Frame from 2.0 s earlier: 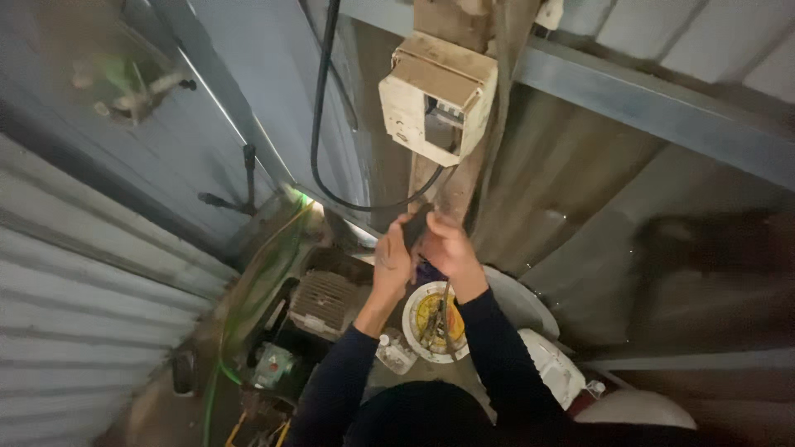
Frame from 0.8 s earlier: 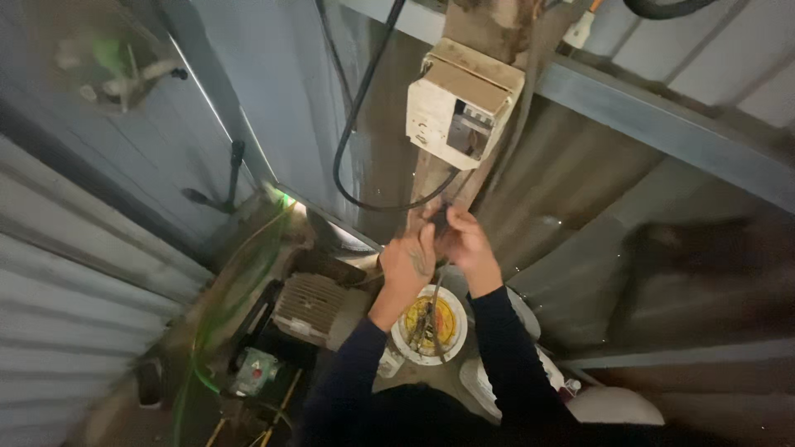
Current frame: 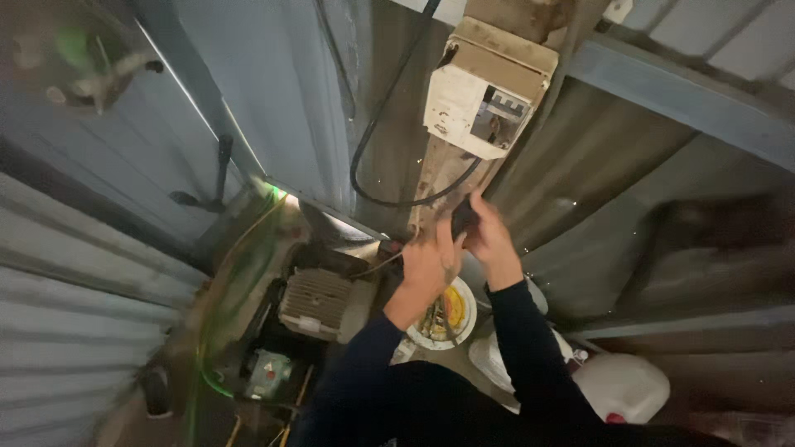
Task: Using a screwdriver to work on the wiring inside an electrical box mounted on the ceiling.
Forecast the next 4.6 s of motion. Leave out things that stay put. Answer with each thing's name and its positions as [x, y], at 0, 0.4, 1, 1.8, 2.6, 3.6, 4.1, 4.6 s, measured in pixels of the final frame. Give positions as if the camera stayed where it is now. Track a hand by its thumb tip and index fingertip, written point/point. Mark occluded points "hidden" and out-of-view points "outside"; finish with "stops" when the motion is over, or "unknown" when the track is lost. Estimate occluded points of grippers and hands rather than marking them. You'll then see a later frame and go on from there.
black-handled screwdriver: [463, 216] [465, 223] [465, 220] [462, 235] [443, 253] [454, 278] [461, 293] [468, 297]
cream electrical box cover: [482, 107] [482, 107] [482, 107] [477, 111] [443, 157] [426, 179] [435, 177] [452, 187]
left hand: [470, 238]/[446, 215] [469, 244]/[447, 229] [465, 247]/[444, 225] [474, 129]/[435, 49] [441, 178]/[387, 117] [423, 197]/[392, 141] [426, 184]/[397, 156] [437, 185]/[434, 190]
right hand: [471, 193]/[451, 205] [467, 196]/[455, 203] [470, 196]/[453, 200] [476, 188]/[462, 218] [446, 239]/[437, 240] [451, 270]/[444, 267] [459, 283]/[450, 280] [465, 289]/[456, 284]

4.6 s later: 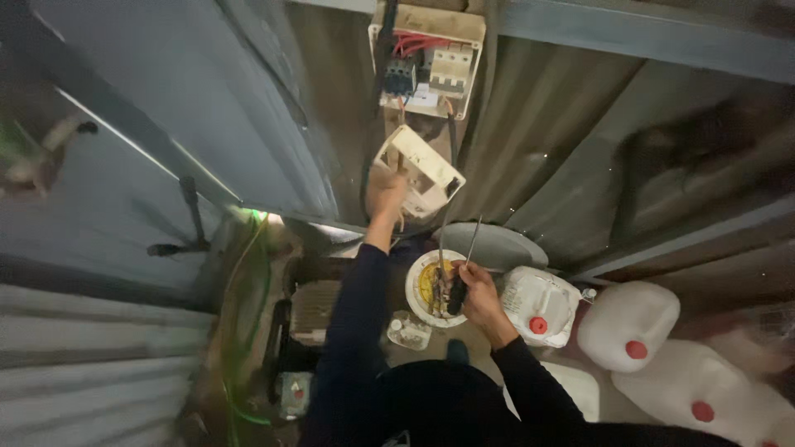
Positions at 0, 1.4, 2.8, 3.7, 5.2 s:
black-handled screwdriver: [463, 276] [486, 289] [486, 296] [490, 305] [453, 335]
cream electrical box cover: [420, 173] [428, 174] [438, 171] [428, 175] [428, 175]
thin beige cable: [401, 223] hidden hidden [399, 132] [379, 142]
left hand: [404, 175]/[403, 180] [426, 171]/[409, 177] [452, 171]/[416, 151] [403, 145]/[386, 140] [396, 139]/[403, 131]
right hand: [459, 269]/[449, 266] [482, 281]/[473, 280] [478, 280]/[469, 284] [480, 285]/[473, 295] [448, 318]/[441, 324]

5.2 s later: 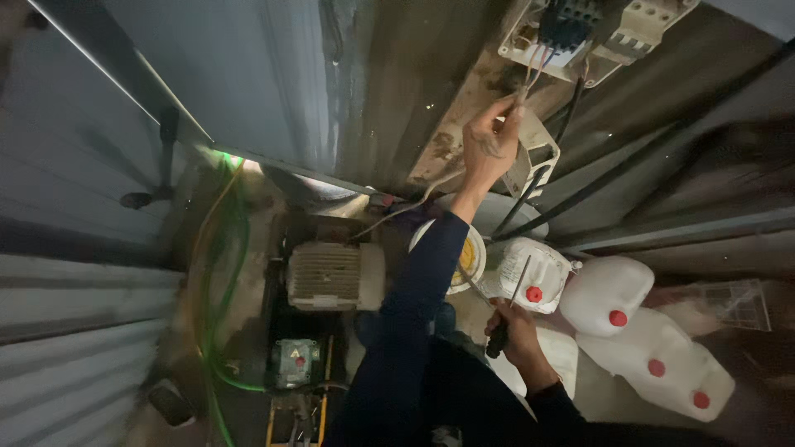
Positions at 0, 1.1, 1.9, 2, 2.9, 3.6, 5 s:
black-handled screwdriver: [504, 320] [483, 338] [552, 258] [563, 248] [580, 174] [594, 206] [628, 227]
white three-pole circuit breaker: [640, 27] [640, 27] hidden hidden hidden hidden [622, 15]
thin beige cable: [512, 112] [479, 124] [445, 161] [447, 162] [443, 196] hidden hidden
left hand: [523, 108]/[524, 99] [499, 126]/[494, 116] [481, 189]/[482, 182] [485, 192]/[486, 185] [492, 245]/[487, 231] [586, 109]/[574, 72] [660, 28]/[588, 7]
right hand: [499, 303]/[490, 308] [492, 328]/[478, 343] [563, 265]/[535, 270] [573, 253]/[544, 260] [597, 167]/[569, 170] [606, 212]/[574, 204] [633, 236]/[610, 244]

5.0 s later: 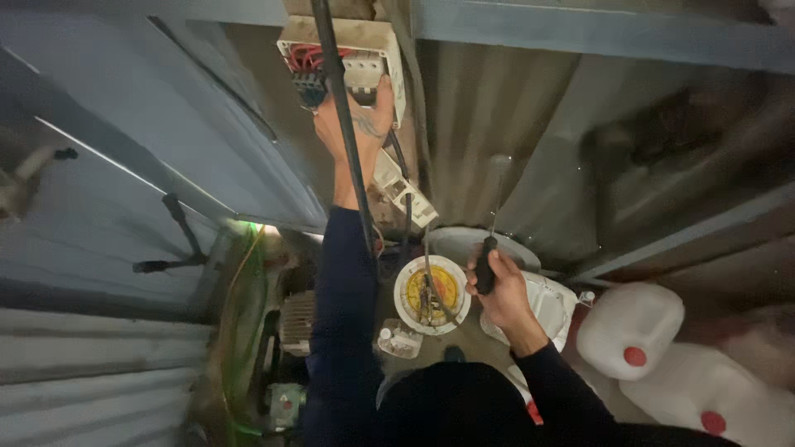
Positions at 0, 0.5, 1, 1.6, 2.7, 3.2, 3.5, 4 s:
black-handled screwdriver: [488, 248] [467, 246] [414, 175] [382, 178] [291, 207] [264, 215] [270, 216] [264, 215]
white three-pole circuit breaker: [363, 78] [356, 122] [351, 136] [351, 139] [373, 142] [366, 149] [364, 149] [355, 146]
left hand: [387, 82]/[344, 78] [377, 120]/[347, 153] [373, 156]/[334, 140] [305, 131]/[289, 148] [272, 240]/[257, 213] [239, 251]/[224, 219] [249, 249]/[240, 219] [249, 255]/[236, 220]
right hand: [493, 257]/[476, 267] [470, 248]/[463, 257] [409, 172]/[394, 165] [380, 154]/[366, 172] [389, 164]/[365, 156] [385, 160]/[368, 153] [386, 161]/[372, 159] [377, 153]/[367, 167]

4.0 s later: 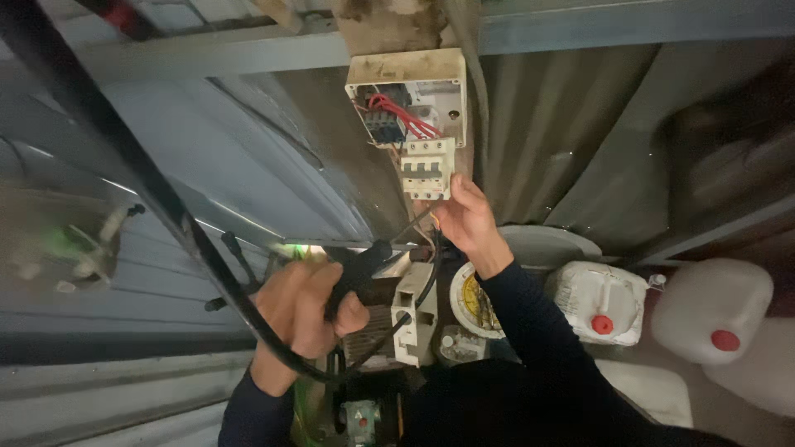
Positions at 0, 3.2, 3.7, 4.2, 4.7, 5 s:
black-handled screwdriver: [370, 261] [285, 247] [355, 216] [371, 204] [382, 203] [386, 189]
white three-pole circuit breaker: [426, 169] [406, 163] [410, 163] [413, 158] [419, 158] [421, 157]
left hand: [362, 304]/[345, 270] [300, 241]/[302, 233] [410, 208]/[410, 209] [418, 202]/[430, 208] [431, 203]/[436, 206] [422, 201]/[425, 205]
right hand: [453, 173]/[444, 189] [423, 183]/[414, 176] [433, 179]/[433, 201] [439, 170]/[430, 192] [449, 167]/[427, 182] [450, 169]/[425, 184]

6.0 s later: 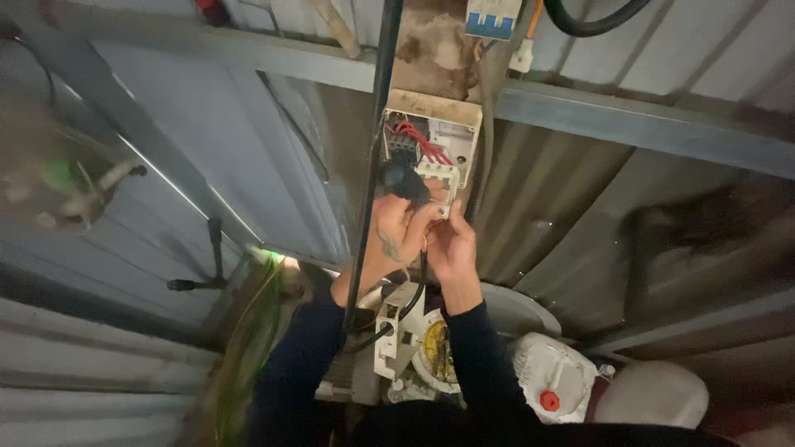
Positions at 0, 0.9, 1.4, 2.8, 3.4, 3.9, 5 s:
black-handled screwdriver: [407, 184] [418, 176] [414, 181] [400, 179] [397, 186] [413, 191] [430, 163]
left hand: [441, 206]/[439, 215] [436, 207]/[440, 212] [437, 202]/[442, 199] [429, 205]/[431, 197] [425, 209]/[429, 208] [424, 215]/[428, 206] [448, 196]/[434, 193]

